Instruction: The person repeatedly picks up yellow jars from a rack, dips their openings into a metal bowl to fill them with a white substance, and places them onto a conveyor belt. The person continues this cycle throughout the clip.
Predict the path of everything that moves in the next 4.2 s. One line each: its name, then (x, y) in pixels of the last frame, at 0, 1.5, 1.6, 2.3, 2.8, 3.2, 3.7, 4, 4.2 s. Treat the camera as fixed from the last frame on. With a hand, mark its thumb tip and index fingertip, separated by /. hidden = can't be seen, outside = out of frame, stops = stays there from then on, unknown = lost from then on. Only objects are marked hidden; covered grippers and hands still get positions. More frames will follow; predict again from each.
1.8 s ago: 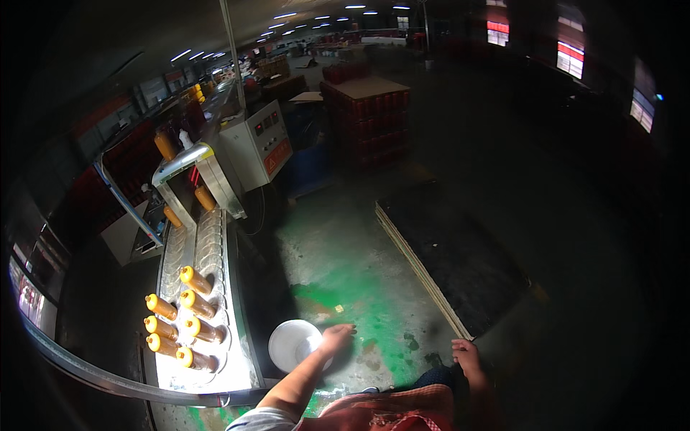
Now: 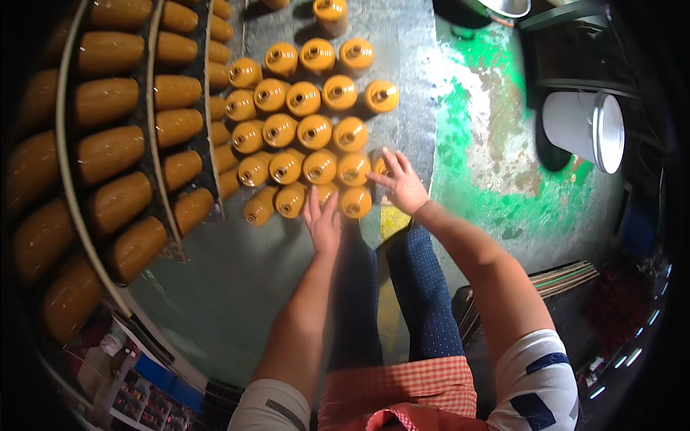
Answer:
yellow jar: (325, 196) (586, 386) hidden hidden hidden hidden hidden hidden hidden
yellow jar: (382, 169) (631, 335) hidden hidden hidden hidden hidden hidden hidden
left hand: (338, 216)/(336, 195) (512, 430)/(579, 404) unknown
right hand: (391, 191)/(370, 175) (610, 350)/(632, 334) unknown

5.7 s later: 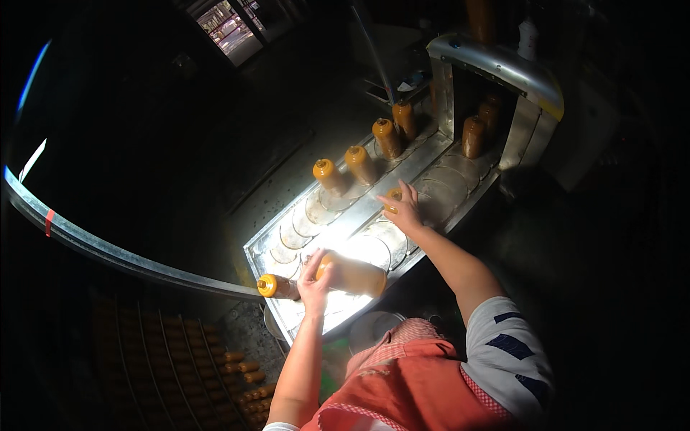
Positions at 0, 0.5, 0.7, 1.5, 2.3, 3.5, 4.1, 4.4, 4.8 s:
yellow jar: (350, 275) (409, 204) (409, 204) (409, 204) (409, 204) hidden hidden hidden hidden
yellow jar: (395, 203) (433, 171) (433, 171) (433, 171) (433, 171) hidden hidden hidden hidden
yellow jar: hidden hidden hidden hidden hidden (279, 421) (277, 416) (280, 424) outside
left hand: (330, 266)/(324, 252) (400, 214)/(395, 200) (377, 220)/(364, 203) (435, 220)/(425, 209) (338, 422)/(344, 421) outside outside outside outside
right hand: (388, 212)/(381, 199) (479, 286)/(478, 274) (475, 292)/(475, 281) (489, 280)/(487, 269) (413, 378)/(404, 372) outside/(298, 430) (298, 416)/(284, 417) (304, 419)/(294, 409) (404, 413)/(403, 389)

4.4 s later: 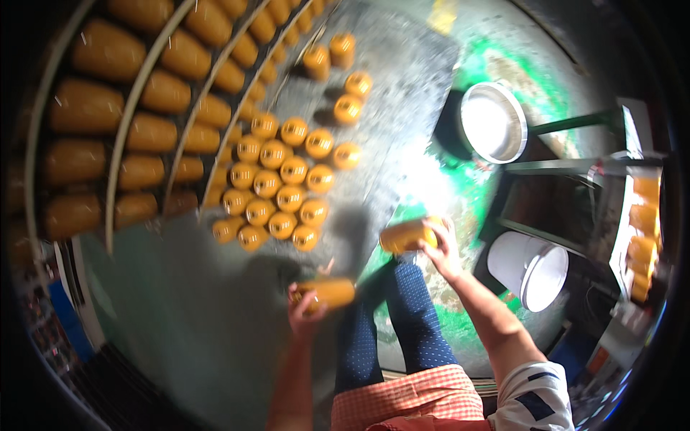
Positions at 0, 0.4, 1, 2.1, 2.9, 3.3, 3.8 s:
yellow jar: (323, 294) (522, 392) (614, 317) (628, 309) hidden hidden (658, 278)
yellow jar: (410, 236) (583, 359) (592, 350) hidden hidden hidden hidden
left hand: (323, 305)/(314, 295) (504, 391)/(525, 363) (617, 307)/(613, 308) (634, 306)/(624, 312) unknown
right hand: (420, 247)/(425, 225) (577, 350)/(583, 333) (592, 328)/(589, 318) unknown

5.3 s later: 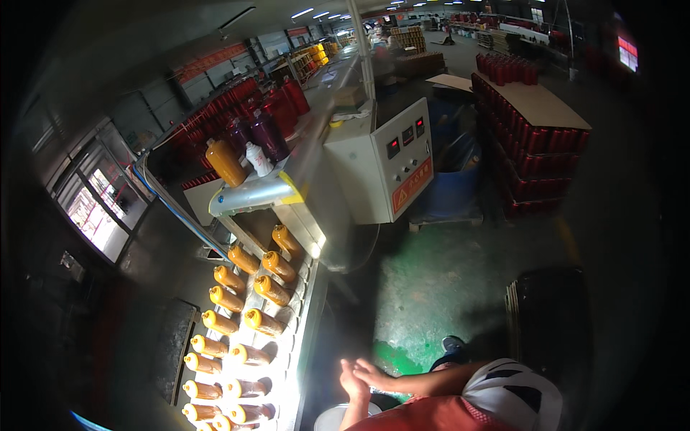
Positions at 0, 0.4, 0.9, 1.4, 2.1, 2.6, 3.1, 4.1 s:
left hand: (341, 366)/(357, 370) (365, 327)/(385, 329) (397, 319)/(408, 315) outside/(389, 424) unknown
right hand: (349, 375)/(351, 365) (370, 332)/(367, 335) (406, 319)/(398, 322) (388, 430)/(379, 430) unknown

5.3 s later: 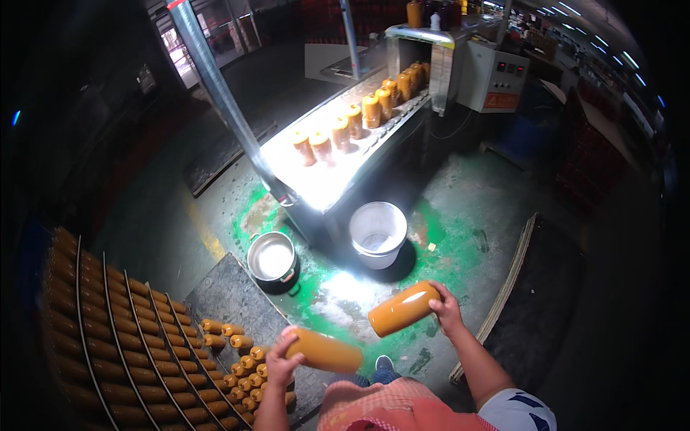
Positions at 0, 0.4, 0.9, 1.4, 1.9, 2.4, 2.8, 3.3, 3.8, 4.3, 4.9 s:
yellow jar: (323, 351) (335, 249) (319, 204) (331, 187) (360, 138) (416, 104) (412, 98) (390, 51) (397, 56) (410, 47) (410, 47)
yellow jar: (404, 308) (388, 220) (370, 166) (379, 123) (390, 113) (430, 88) (416, 80) (396, 55) (410, 47) stops
left hand: (305, 355)/(297, 337) (308, 228)/(325, 219) (320, 211)/(334, 204) (321, 202)/(335, 194) (324, 162)/(338, 161) (370, 161)/(385, 150) (372, 155)/(384, 147) (376, 93)/(370, 87) (390, 96)/(385, 90) (398, 96)/(393, 95) (414, 138)/(411, 139)
right hand: (429, 304)/(427, 283) (412, 203)/(393, 202) (374, 173)/(356, 175) (371, 134)/(359, 139) (383, 124)/(366, 133) (410, 111)/(398, 121) (399, 102)/(391, 109) (380, 91)/(376, 84) (383, 83)/(383, 78) (397, 87)/(400, 84) (442, 117)/(440, 118)

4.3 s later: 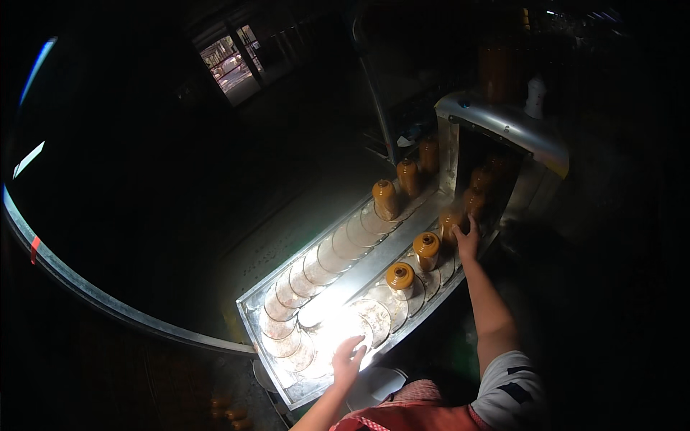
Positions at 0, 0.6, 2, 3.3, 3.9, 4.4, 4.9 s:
yellow jar: hidden hidden outside outside outside outside (282, 417)
left hand: (366, 348)/(363, 338) (347, 409)/(350, 404) outside outside outside outside (293, 402)/(308, 398)
right hand: (456, 228)/(467, 217) (469, 357)/(470, 351) outside outside outside outside (360, 409)/(352, 400)

